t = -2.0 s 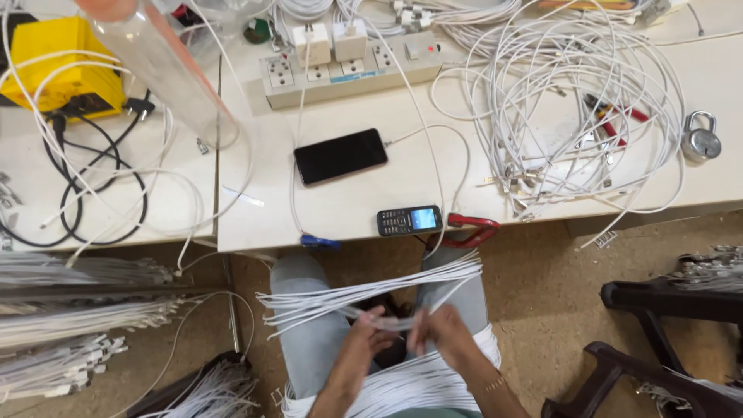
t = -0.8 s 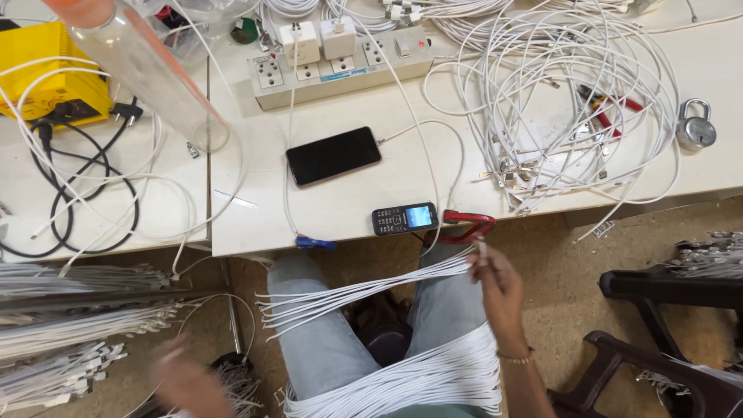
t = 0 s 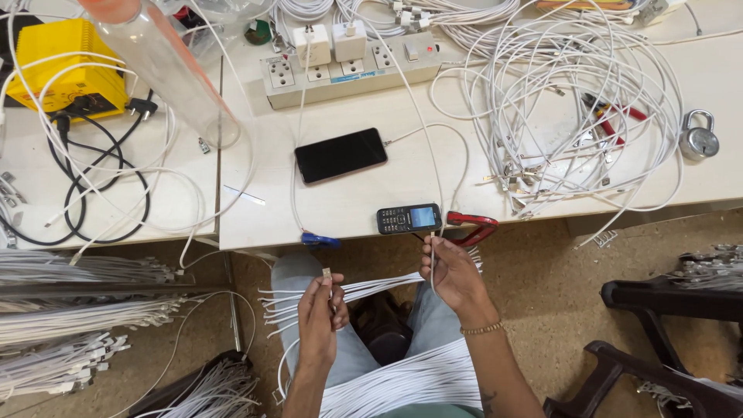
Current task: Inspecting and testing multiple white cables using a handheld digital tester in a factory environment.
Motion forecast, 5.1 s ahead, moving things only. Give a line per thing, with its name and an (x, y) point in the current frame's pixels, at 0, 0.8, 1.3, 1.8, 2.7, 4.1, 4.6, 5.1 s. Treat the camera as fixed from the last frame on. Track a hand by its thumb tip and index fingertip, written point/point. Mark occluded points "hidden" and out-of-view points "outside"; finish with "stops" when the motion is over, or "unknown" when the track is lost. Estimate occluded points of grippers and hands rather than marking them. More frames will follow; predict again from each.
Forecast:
white USB cable: (281, 369) (284, 367) (286, 364) (283, 364) (313, 292) (312, 282) stops
left hand: (327, 282)/(342, 282) (318, 265)/(331, 259) (318, 252)/(330, 247) (316, 250)/(328, 248) (311, 247)/(323, 249) (311, 243)/(321, 244) (304, 246)/(317, 247) (308, 249)/(320, 251)

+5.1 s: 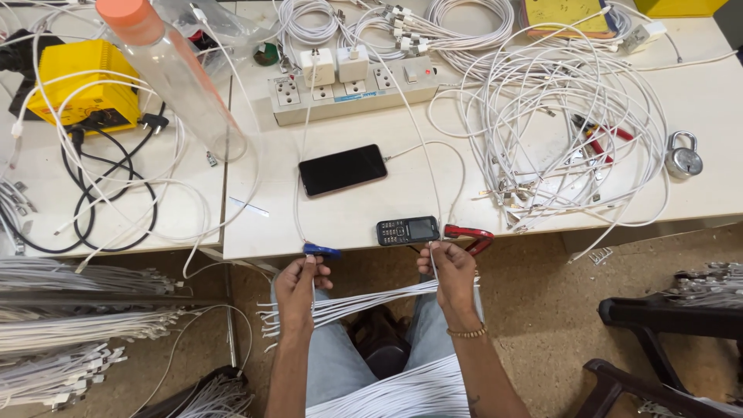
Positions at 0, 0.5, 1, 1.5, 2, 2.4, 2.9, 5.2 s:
white USB cable: (313, 293) (313, 291) (313, 291) (313, 291) (279, 372) (282, 350) (391, 376) hidden
right hand: (435, 243)/(428, 246) (433, 243)/(427, 247) (432, 242)/(425, 247) (438, 244)/(428, 246) (435, 245)/(429, 248) (435, 245)/(428, 248) (512, 289)/(512, 289) (547, 284)/(549, 277)

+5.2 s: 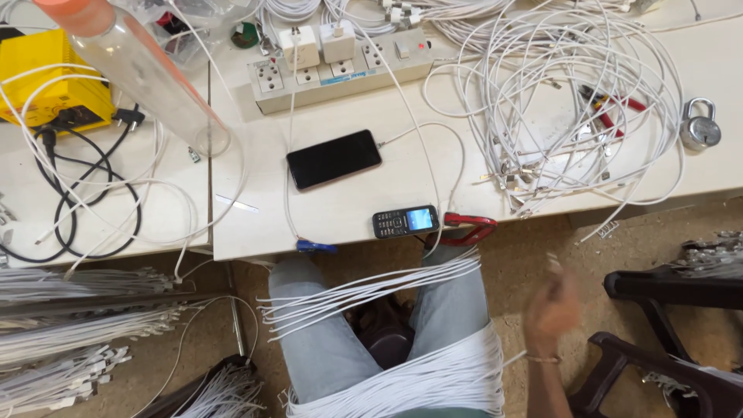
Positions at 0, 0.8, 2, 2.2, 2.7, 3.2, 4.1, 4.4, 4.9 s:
white USB cable: (424, 389) (288, 379) (287, 382) (287, 381) (283, 385) (285, 368) (284, 382) stops
right hand: (552, 275)/(553, 267) (432, 245)/(422, 249) (431, 238)/(427, 242) stops

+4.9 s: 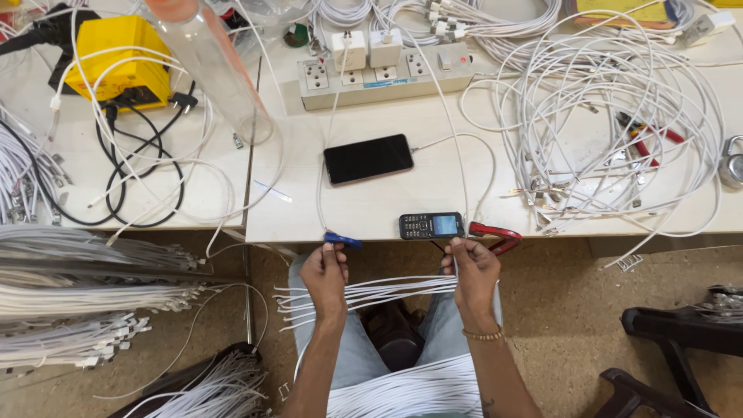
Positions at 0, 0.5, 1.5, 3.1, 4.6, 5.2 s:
white USB cable: (298, 362) (301, 359) (386, 385) hidden hidden hidden
white USB cable: hidden hidden hidden (381, 379) (284, 364) (288, 349)
left hand: (329, 245)/(344, 249) (328, 248)/(343, 254) (264, 346)/(242, 346) unknown
right hand: (456, 241)/(452, 246) (454, 243)/(450, 248) (496, 290)/(492, 284) (597, 283)/(597, 273) (452, 246)/(447, 244) (454, 243)/(448, 244)

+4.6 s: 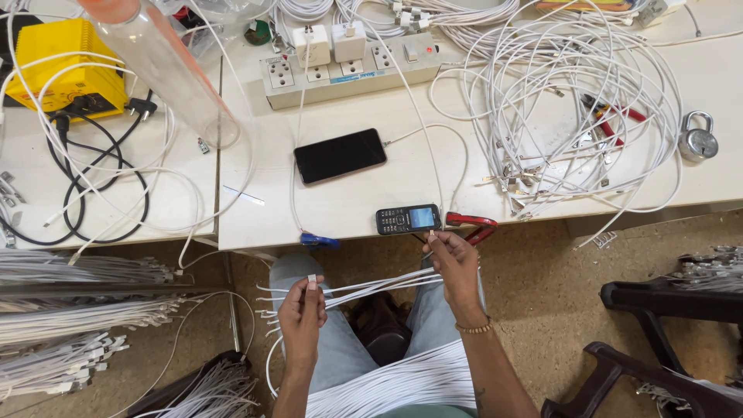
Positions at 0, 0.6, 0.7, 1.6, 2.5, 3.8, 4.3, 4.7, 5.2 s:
white USB cable: (268, 369) (272, 353) (273, 352) (314, 282) (275, 353) (391, 346) hidden hidden hidden
white USB cable: hidden hidden hidden hidden hidden hidden (370, 285) (375, 315) (345, 330)
left hand: (313, 285)/(322, 278) (315, 253)/(323, 246) (314, 252)/(322, 245) (311, 246)/(320, 247) (311, 245)/(321, 248) (277, 330)/(269, 332) (297, 324)/(287, 311) (350, 309)/(375, 314) (157, 373)/(166, 395)
right hand: (432, 236)/(427, 234) (434, 233)/(428, 234) (434, 232)/(428, 234) (434, 232)/(429, 235) (433, 232)/(427, 236) (514, 283)/(523, 290) (403, 267)/(399, 283) (412, 292)/(408, 307) (524, 266)/(521, 266)

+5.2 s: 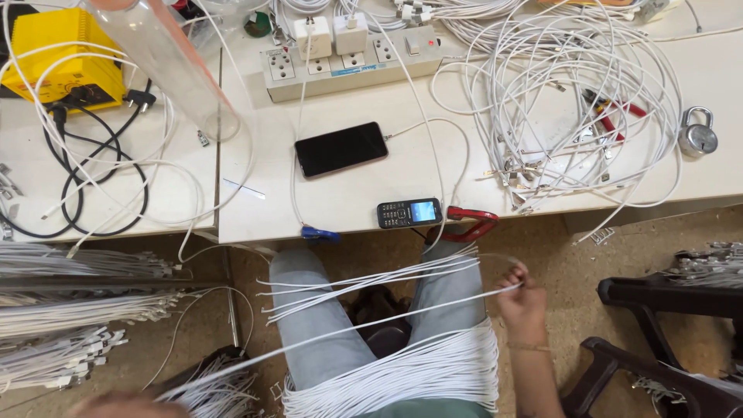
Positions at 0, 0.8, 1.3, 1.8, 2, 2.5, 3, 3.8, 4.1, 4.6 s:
white USB cable: (348, 330) (275, 352) (273, 362) (278, 356) stops
left hand: (162, 370)/(171, 392) (305, 304)/(309, 298) (326, 301)/(329, 290) (324, 275)/(340, 271) (319, 256)/(336, 254) (316, 251)/(331, 252) (317, 252)/(332, 254) (314, 246)/(329, 250) stops
right hand: (526, 268)/(523, 269) (449, 245)/(437, 239) (440, 235)/(437, 238) stops

